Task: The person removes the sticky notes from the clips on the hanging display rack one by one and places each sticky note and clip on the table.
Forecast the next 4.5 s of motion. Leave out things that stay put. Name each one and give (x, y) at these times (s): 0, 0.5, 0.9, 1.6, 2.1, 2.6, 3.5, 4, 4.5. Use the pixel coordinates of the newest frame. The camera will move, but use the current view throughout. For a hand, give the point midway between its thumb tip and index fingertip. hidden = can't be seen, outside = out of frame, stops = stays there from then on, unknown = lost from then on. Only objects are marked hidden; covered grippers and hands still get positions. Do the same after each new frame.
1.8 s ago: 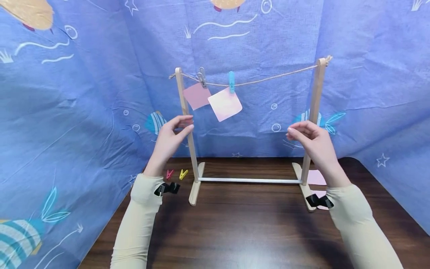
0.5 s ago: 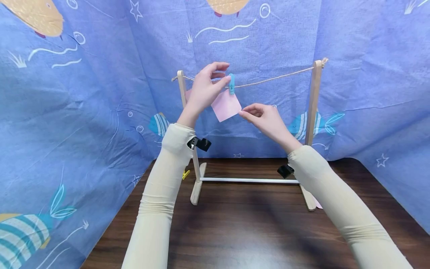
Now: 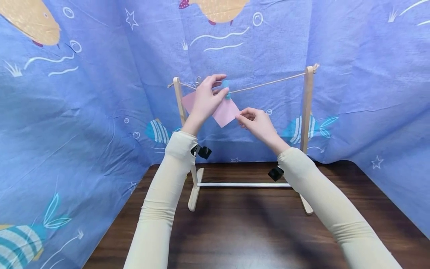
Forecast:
blue clothespin: (226, 89) (227, 92) (226, 94) (226, 94) (227, 93) (221, 85) (169, 91) (131, 110) (129, 127)
pink sticky note: (226, 112) (229, 113) (231, 113) (233, 110) (234, 110) (240, 109) (272, 101) (317, 100) (351, 114)
left hand: (228, 81) (228, 84) (225, 86) (222, 92) (223, 91) (216, 84) (163, 86) (128, 101) (127, 118)
right hand: (237, 116) (241, 115) (244, 112) (246, 109) (247, 107) (254, 108) (290, 100) (336, 98) (370, 105)

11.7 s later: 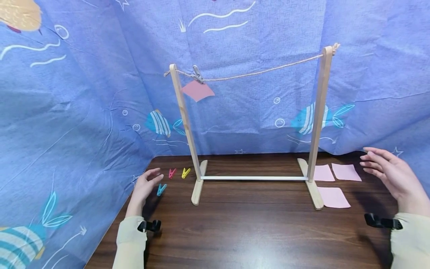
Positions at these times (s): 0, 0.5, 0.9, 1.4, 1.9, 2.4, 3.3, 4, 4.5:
left hand: (159, 173) (160, 163) (166, 163) (171, 162) (172, 159) (162, 137) (170, 107) (190, 73) (198, 65)
right hand: (371, 153) (352, 151) (328, 156) (298, 171) (285, 161) (277, 140) (255, 110) (234, 98) (217, 92)

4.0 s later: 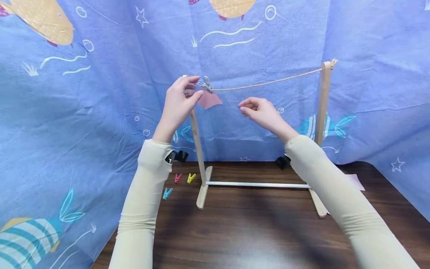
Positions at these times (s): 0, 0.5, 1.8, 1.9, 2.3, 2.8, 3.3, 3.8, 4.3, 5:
gray clothespin: (208, 84) (207, 84) (206, 88) (206, 88) (207, 86) (206, 85) (199, 85) (196, 81) (274, 184) (274, 184)
pink sticky note: (210, 99) (210, 99) (215, 99) (215, 99) (214, 99) (220, 102) (222, 105) (229, 108) (231, 109) (244, 109)
left hand: (201, 83) (208, 77) (204, 85) (204, 85) (204, 83) (203, 82) (194, 83) (189, 79) (191, 83) (204, 95)
right hand: (240, 106) (224, 100) (226, 96) (226, 97) (226, 97) (231, 99) (234, 102) (240, 106) (241, 107) (255, 107)

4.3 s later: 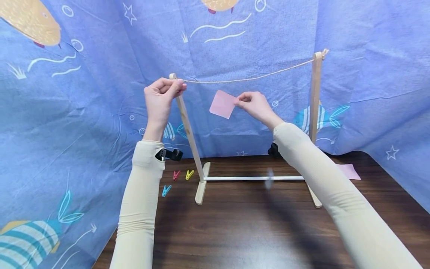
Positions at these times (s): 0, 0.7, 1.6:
pink sticky note: (223, 105) (237, 105) (258, 107)
left hand: (181, 80) (195, 91) (201, 102)
right hand: (234, 102) (249, 101) (271, 104)

